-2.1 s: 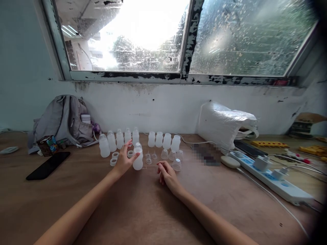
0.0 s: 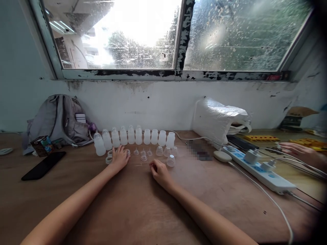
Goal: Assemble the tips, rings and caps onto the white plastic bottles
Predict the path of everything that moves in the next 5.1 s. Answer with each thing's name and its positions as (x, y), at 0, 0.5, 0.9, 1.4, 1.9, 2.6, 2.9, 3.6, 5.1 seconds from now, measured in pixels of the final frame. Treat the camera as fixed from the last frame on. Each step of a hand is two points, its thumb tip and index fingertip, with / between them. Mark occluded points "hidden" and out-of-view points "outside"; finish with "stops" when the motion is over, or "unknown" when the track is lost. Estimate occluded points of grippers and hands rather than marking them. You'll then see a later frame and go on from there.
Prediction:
white plastic screw ring: (127, 153) (134, 160) (132, 161) (135, 166) (135, 168) (140, 168) (141, 167) (143, 168) (134, 167)
clear silicone bottle tip: (144, 157) (144, 157) (144, 161) (138, 168) (137, 169) (141, 170) (141, 170) (143, 170) (139, 166)
left hand: (130, 156)/(129, 153) (136, 160)/(137, 161) (133, 157)/(134, 160) (135, 160)/(137, 163) (136, 161)/(139, 163) (139, 166)/(144, 162) (140, 167)/(145, 162) (142, 169)/(146, 164) (134, 160)/(139, 162)
right hand: (152, 166)/(150, 168) (145, 158)/(145, 157) (146, 163)/(145, 159) (141, 169)/(137, 165) (140, 172)/(136, 167) (142, 167)/(143, 161) (142, 167)/(143, 162) (144, 168)/(144, 166) (141, 164)/(141, 170)

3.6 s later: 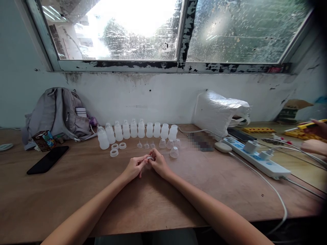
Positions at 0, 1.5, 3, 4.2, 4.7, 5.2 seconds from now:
white plastic bottle: (149, 130) (149, 130) (148, 139) (141, 150) (139, 154) (139, 154)
white plastic screw ring: (150, 159) (142, 158) (156, 144) (151, 145) (150, 150) (149, 152)
clear silicone bottle tip: (149, 161) (145, 158) (159, 146) (153, 148) (154, 149) (154, 150)
left hand: (148, 160)/(151, 155) (141, 151)/(144, 154) (146, 133)/(147, 131) (144, 154)/(141, 148) (141, 158)/(141, 149) (140, 159)/(141, 149)
right hand: (149, 160)/(150, 157) (147, 156)/(147, 162) (160, 146)/(159, 150) (155, 148)/(156, 150) (156, 149)/(156, 149) (155, 150)/(156, 153)

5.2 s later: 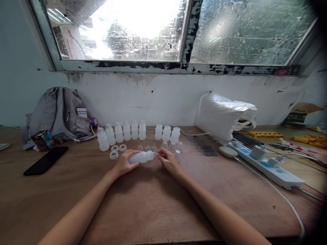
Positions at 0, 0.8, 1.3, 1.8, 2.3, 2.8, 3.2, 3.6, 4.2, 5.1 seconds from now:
white plastic bottle: (139, 158) (141, 160) (148, 171) (150, 160) (144, 161) (141, 159) (143, 160) (142, 161) (144, 162) (151, 131)
white plastic screw ring: (150, 156) (150, 152) (158, 159) (157, 154) (152, 158) (150, 156) (151, 157) (151, 158) (153, 158) (156, 124)
clear plastic dome cap: (177, 156) (177, 156) (177, 156) (177, 156) (171, 153) (163, 149) (155, 155) (155, 158) (156, 156) (158, 122)
left hand: (140, 163)/(142, 152) (141, 156)/(144, 160) (152, 165)/(156, 171) (153, 168)/(152, 155) (146, 165)/(144, 155) (142, 164)/(142, 153) (143, 164)/(143, 154) (143, 166)/(144, 155) (146, 167)/(145, 155) (132, 153)/(131, 147)
right hand: (157, 154)/(157, 157) (158, 150)/(155, 150) (157, 151)/(152, 149) (159, 148)/(156, 148) (166, 149)/(168, 150) (167, 150)/(165, 145) (159, 153)/(157, 150) (156, 155)/(154, 152) (157, 153)/(154, 153) (155, 121)/(155, 118)

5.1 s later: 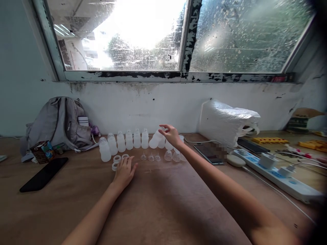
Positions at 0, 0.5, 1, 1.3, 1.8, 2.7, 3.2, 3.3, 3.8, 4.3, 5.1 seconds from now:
white plastic screw ring: (160, 133) (153, 133) stops
white plastic screw ring: (125, 157) (124, 158) (144, 176) (146, 178) (148, 169) (150, 175) (151, 173) (151, 173) (155, 173) (156, 174) (146, 172)
clear silicone bottle tip: (158, 158) (158, 158) (158, 159) (156, 160) (152, 175) (151, 176) (152, 175) (152, 175) (155, 175) (156, 177) (151, 174)
clear plastic dome cap: (162, 131) (153, 130) stops
left hand: (136, 164)/(134, 157) (134, 165)/(130, 157) (146, 172)/(145, 166) (150, 181)/(148, 170) (150, 174)/(145, 161) (153, 179)/(152, 171) (150, 170)/(150, 170) (150, 170)/(150, 169) (154, 175)/(155, 172) (154, 178)/(156, 174) (145, 172)/(149, 170)
right hand: (159, 129)/(159, 126) (152, 132)/(153, 127) (159, 158)/(161, 154) (158, 160)/(158, 158) (156, 175)/(152, 169) (152, 171)/(151, 172) (155, 167)/(152, 163) (152, 171)/(151, 166) (155, 174)/(155, 172) (156, 173)/(158, 174) (153, 170)/(150, 165)

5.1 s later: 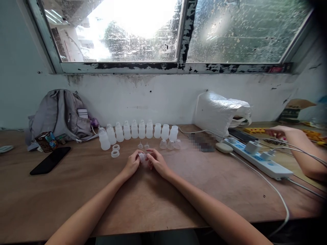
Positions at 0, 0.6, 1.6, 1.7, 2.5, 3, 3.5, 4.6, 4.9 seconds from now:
white plastic bottle: (157, 131) (157, 131) (157, 131) (156, 132) (150, 153) (153, 153) stops
clear silicone bottle tip: (145, 158) (146, 157) (143, 160) (144, 158) (139, 153) (137, 152) stops
left hand: (141, 157)/(144, 155) (148, 160)/(148, 157) (146, 161)/(146, 156) (146, 159)/(146, 155) (137, 147)/(139, 153) (139, 149)/(139, 151) (139, 150)/(139, 150) (141, 153)/(142, 148) (140, 150)/(139, 147)
right hand: (148, 155)/(145, 151) (149, 155)/(149, 157) (160, 129)/(160, 124) (158, 129)/(158, 128) (148, 160)/(151, 144) (152, 158)/(155, 150) (152, 159)/(154, 149) (155, 152)/(154, 155) (152, 158)/(153, 152)

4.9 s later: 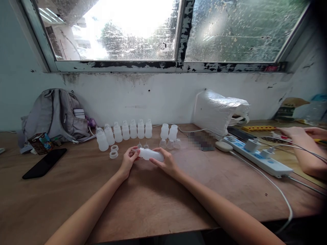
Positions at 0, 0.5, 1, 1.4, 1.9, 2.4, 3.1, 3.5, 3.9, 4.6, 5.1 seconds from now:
white plastic bottle: (153, 156) (151, 156) (150, 161) (150, 162) (147, 157) (138, 157) (143, 160) (144, 160) (146, 165) (150, 173) (145, 161)
white plastic screw ring: (142, 152) (140, 151) (139, 157) (138, 156) (139, 147) (138, 145) (151, 151) (153, 153) (157, 163) (162, 171) (155, 161)
clear silicone bottle tip: (137, 150) (135, 147) (132, 152) (132, 151) (135, 142) (138, 140) (155, 147) (157, 150) hidden hidden hidden
clear plastic dome cap: (177, 144) (177, 144) (177, 144) (177, 144) (177, 144) (181, 142) (163, 144) (158, 151) (161, 162) (166, 169) (158, 161)
left hand: (139, 150)/(139, 147) (140, 150)/(143, 150) (140, 150)/(142, 154) (140, 150)/(142, 154) (143, 153)/(144, 149) (140, 151)/(139, 151) (147, 158)/(145, 153) (147, 159)/(146, 153) (140, 154)/(143, 158) (143, 171)/(145, 173) (138, 154)/(140, 156)
right hand: (152, 158)/(153, 152) (150, 159)/(151, 154) (147, 166)/(148, 158) (148, 160)/(148, 161) (153, 153)/(150, 157) (178, 143)/(180, 137) (166, 144)/(166, 140) (162, 147)/(160, 147) (161, 152)/(157, 162) (164, 165)/(159, 168) (158, 152)/(155, 157)

